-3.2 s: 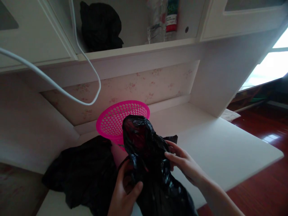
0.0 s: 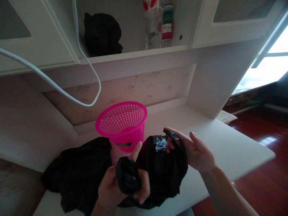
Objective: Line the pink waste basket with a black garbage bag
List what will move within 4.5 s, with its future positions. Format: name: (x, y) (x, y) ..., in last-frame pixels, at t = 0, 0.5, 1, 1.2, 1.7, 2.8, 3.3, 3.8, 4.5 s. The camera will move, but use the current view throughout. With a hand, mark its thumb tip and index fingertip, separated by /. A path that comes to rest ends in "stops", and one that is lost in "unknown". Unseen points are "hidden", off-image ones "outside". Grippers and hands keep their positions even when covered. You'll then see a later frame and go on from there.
black garbage bag: (158, 169) (147, 166) (155, 170) (155, 170) (160, 179) (150, 164) (154, 164) (154, 164) (156, 169)
left hand: (116, 161)/(147, 152) (155, 159)/(160, 156) (155, 174)/(156, 173) (167, 212)/(155, 191) (147, 172)/(164, 159) (141, 149)/(145, 149) (142, 146)/(150, 149) unknown
right hand: (189, 131)/(166, 131) (161, 162)/(146, 156) (164, 159)/(167, 170) (169, 144)/(163, 148) (158, 141)/(156, 140) (157, 164)/(159, 162) (177, 150)/(169, 151) (198, 143)/(190, 142) (173, 149)/(165, 154)

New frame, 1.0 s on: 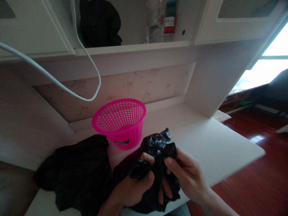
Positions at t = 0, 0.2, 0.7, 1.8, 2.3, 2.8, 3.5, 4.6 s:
black garbage bag: (154, 168) (154, 169) (158, 177) (148, 162) (153, 162) (152, 161) (154, 167) (152, 170)
left hand: (154, 172)/(154, 170) (166, 210)/(153, 189) (145, 170)/(163, 157) (139, 147)/(143, 147) (141, 144)/(148, 147) unknown
right hand: (163, 158)/(166, 168) (169, 143)/(162, 146) (157, 139)/(155, 138) (156, 162)/(157, 160) (176, 148)/(168, 149) (196, 141)/(188, 140) (171, 147)/(163, 152) (154, 153)/(151, 151)

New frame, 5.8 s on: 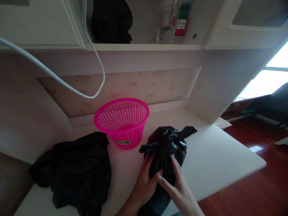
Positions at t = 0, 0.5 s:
black garbage bag: (164, 159) (179, 153)
left hand: (158, 169)/(154, 153) (164, 160)/(162, 152)
right hand: (161, 173)/(169, 155) (183, 147)/(180, 139)

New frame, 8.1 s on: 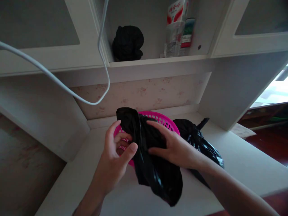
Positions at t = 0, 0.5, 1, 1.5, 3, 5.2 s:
black garbage bag: (151, 156) (147, 149) (146, 142) (147, 142) (147, 142) (143, 155)
left hand: (134, 140)/(119, 122) (117, 161)/(108, 145) (125, 162)/(120, 149) (105, 135)/(110, 135) (112, 131)/(112, 129) (109, 167)/(125, 164)
right hand: (150, 149)/(146, 121) (174, 136)/(176, 120) (179, 132)/(178, 126) (178, 114)/(176, 114) (173, 113)/(175, 114) (167, 201)/(142, 166)

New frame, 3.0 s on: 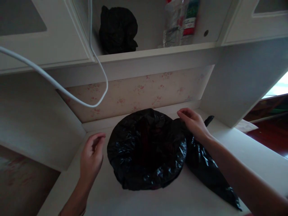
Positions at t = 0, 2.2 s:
black garbage bag: (147, 149) (143, 167)
left hand: (105, 140)/(106, 136) (102, 187)/(122, 181)
right hand: (176, 113)/(178, 115) outside/(142, 186)

